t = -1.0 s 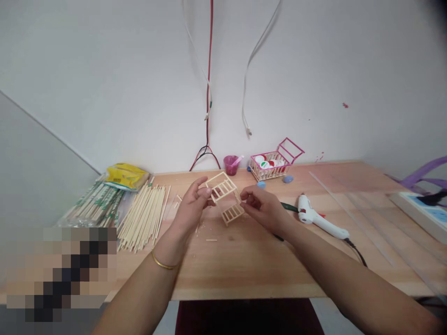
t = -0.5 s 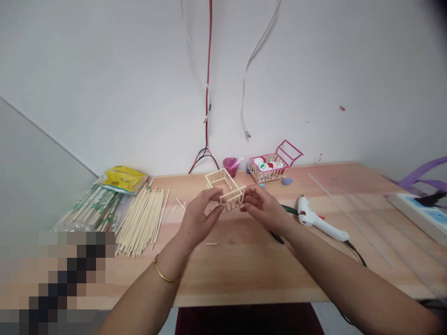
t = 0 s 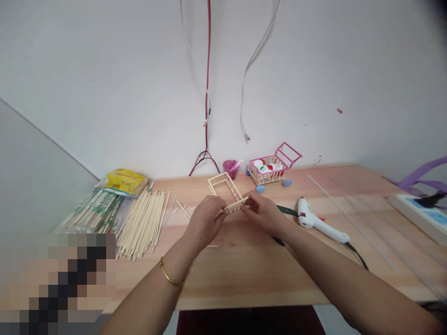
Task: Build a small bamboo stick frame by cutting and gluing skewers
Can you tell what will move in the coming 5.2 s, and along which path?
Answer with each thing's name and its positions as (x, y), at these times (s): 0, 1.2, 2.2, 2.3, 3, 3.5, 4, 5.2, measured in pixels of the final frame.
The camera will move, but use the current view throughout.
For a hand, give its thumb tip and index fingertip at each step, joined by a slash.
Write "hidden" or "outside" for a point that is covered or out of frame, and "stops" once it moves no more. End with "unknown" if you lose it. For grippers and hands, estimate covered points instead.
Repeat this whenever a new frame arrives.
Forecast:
rectangular bamboo stick frame: (228, 193) (225, 198) (220, 200) (222, 199) (231, 197) (233, 207) (231, 210) (231, 209)
short bamboo stick: (184, 208) (184, 208) (184, 208) (184, 208) (184, 208) (184, 208) (184, 208) (197, 196)
left hand: (227, 212)/(228, 210) (225, 209)/(228, 208) (208, 199)/(205, 187) (208, 200)/(206, 188) (222, 212)/(219, 191) (230, 214)/(226, 218) (229, 218)/(218, 228) (198, 195)/(197, 195)
right hand: (242, 208)/(242, 205) (245, 202)/(241, 194) (236, 212)/(238, 189) (237, 211)/(239, 188) (248, 192)/(246, 182) (246, 198)/(245, 186) (240, 205)/(238, 197) (245, 198)/(245, 190)

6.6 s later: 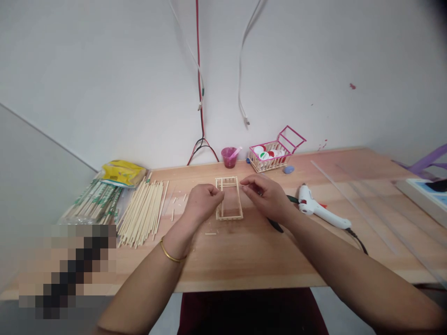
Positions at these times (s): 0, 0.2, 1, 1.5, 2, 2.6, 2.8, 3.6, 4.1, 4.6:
short bamboo stick: (221, 195) (222, 194) (222, 194) (238, 194) (229, 185) (230, 183) (229, 183) (231, 188) stops
left hand: (222, 194)/(218, 203) (222, 194)/(219, 203) (222, 195)/(220, 203) (232, 200)/(234, 201) (215, 186)/(218, 182) (222, 187)/(218, 188) (221, 189)/(217, 189) (220, 191)/(217, 193) stops
right hand: (244, 188)/(241, 185) (244, 188)/(241, 187) (243, 191)/(239, 190) (242, 199)/(238, 185) (246, 186)/(240, 185) (244, 182)/(241, 182) (245, 182)/(241, 183) (242, 185)/(242, 186) stops

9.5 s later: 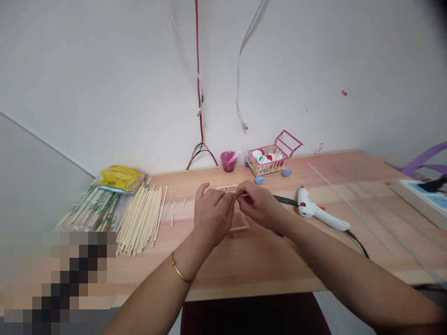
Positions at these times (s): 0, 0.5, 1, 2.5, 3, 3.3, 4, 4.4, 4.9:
short bamboo stick: (237, 196) (237, 193) (217, 181) (231, 193) (237, 195) (237, 195) (203, 188) (201, 187) (226, 191)
dark-handled pruning shears: (279, 200) (279, 200) (262, 203) (240, 204) (239, 206) (239, 206) (256, 187) (261, 195) (280, 193)
left hand: (232, 200)/(235, 198) (230, 201)/(232, 203) (212, 189)/(214, 193) (226, 200)/(226, 205) (229, 203)/(228, 207) (229, 202)/(228, 209) (204, 186)/(206, 188) (203, 185)/(206, 188) (218, 195)/(224, 193)
right hand: (239, 199)/(238, 199) (241, 199)/(237, 183) (261, 219)/(268, 198) (252, 221)/(236, 199) (251, 221)/(238, 201) (250, 221)/(237, 202) (261, 201)/(260, 191) (264, 205)/(270, 195) (247, 189)/(243, 183)

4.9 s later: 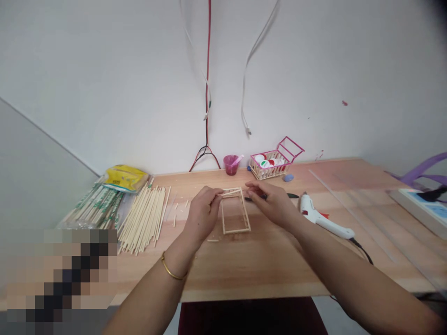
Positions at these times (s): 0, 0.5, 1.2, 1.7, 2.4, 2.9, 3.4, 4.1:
right hand: (250, 192)/(246, 186) (242, 196)/(243, 192) stops

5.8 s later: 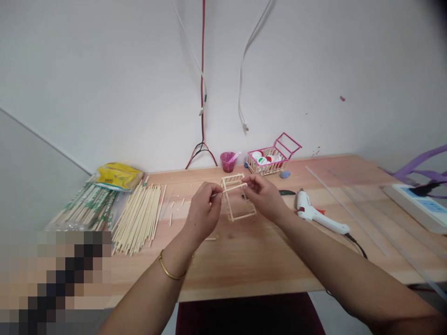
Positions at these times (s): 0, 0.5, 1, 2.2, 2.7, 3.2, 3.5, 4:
rectangular bamboo stick frame: (238, 197) (221, 189) stops
short bamboo stick: (234, 187) (240, 193) (228, 184) (228, 186) (234, 188) (236, 191) (237, 204) (237, 214)
dark-handled pruning shears: (283, 194) (283, 194) (262, 199) (234, 199) (233, 200) (236, 203) (238, 219) (242, 225)
left hand: (219, 194)/(222, 195) (224, 198)/(228, 198) (216, 192)/(219, 190) (223, 194)/(221, 198) (225, 196)/(223, 200) (228, 202)/(227, 197) (230, 231)/(239, 200) (234, 241)/(246, 208)
right hand: (243, 187)/(242, 183) (235, 199)/(233, 193) (261, 210)/(264, 191) (248, 217)/(235, 190) (246, 217)/(233, 194) (247, 220)/(233, 199) (254, 233)/(228, 210) (250, 237)/(223, 220)

